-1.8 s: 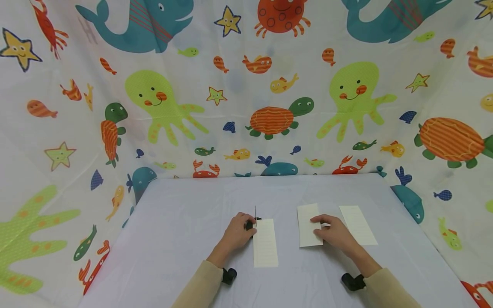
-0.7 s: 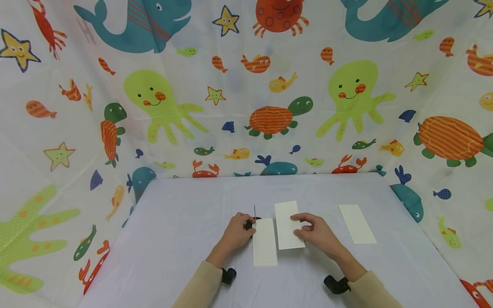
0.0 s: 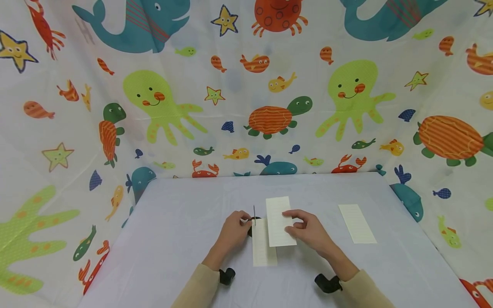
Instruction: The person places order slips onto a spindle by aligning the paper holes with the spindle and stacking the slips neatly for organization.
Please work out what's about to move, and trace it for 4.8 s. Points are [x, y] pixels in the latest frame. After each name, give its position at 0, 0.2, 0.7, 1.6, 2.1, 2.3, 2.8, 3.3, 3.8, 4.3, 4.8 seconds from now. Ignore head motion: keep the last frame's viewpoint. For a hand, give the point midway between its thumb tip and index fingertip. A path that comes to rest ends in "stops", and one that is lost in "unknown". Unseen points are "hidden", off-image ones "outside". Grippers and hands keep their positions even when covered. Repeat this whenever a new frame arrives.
cream lined order slip: [280, 222] [279, 221] [273, 219] [265, 221] [267, 226] [266, 226] [265, 226] [266, 226] [270, 236] [269, 240] [267, 243]
left hand: [246, 222] [245, 217] [245, 206] [249, 199] [251, 204] [250, 203] [250, 203] [251, 204] [253, 218] [252, 221] [252, 223]
right hand: [280, 223] [278, 222] [273, 220] [266, 224] [268, 229] [267, 229] [266, 229] [268, 230] [272, 241] [271, 247] [270, 250]

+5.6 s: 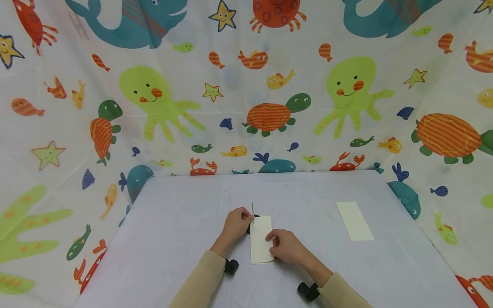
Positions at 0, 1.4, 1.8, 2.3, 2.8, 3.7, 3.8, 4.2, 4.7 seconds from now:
right hand: [265, 248] [267, 246] [276, 245] [290, 240] [305, 230] [337, 222] [341, 221] [351, 219] [355, 222]

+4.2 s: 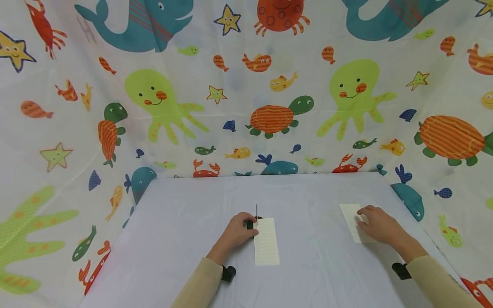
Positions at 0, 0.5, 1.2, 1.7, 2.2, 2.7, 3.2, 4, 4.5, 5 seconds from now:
cream lined order slip: [354, 222] [354, 222] [356, 224] [355, 225] [355, 225] [352, 226] [346, 224] [328, 222] [318, 223] [307, 224]
right hand: [355, 221] [358, 224] [358, 225] [357, 225] [356, 224] [354, 224] [348, 224] [328, 222] [317, 222] [307, 221]

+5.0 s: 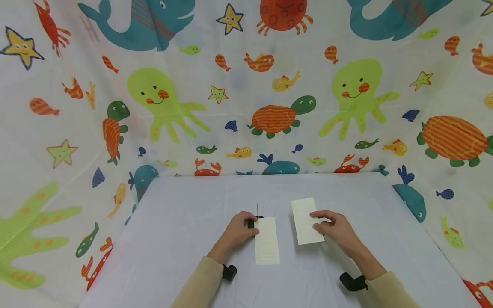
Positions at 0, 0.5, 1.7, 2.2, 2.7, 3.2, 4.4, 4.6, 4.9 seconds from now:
cream lined order slip: [307, 222] [300, 220] [286, 218] [280, 216] [274, 216] [270, 219] stops
left hand: [253, 227] [253, 228] [253, 228] [249, 216] [248, 200] [252, 197] stops
right hand: [308, 221] [301, 221] [287, 218] [281, 216] [275, 215] [271, 217] stops

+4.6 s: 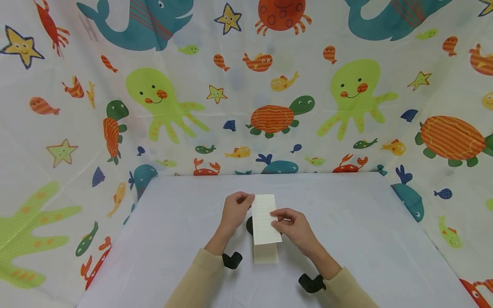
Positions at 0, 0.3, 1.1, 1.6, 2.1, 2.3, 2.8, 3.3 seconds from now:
cream lined order slip: [266, 219] [266, 220] [265, 221] [264, 220] [264, 226] [264, 229] [264, 237] [266, 242]
left hand: [250, 197] [250, 197] [250, 199] [249, 198] [248, 207] [248, 209] [249, 216] [250, 221]
right hand: [267, 220] [267, 220] [266, 221] [265, 221] [265, 227] [265, 230] [265, 240] [267, 245]

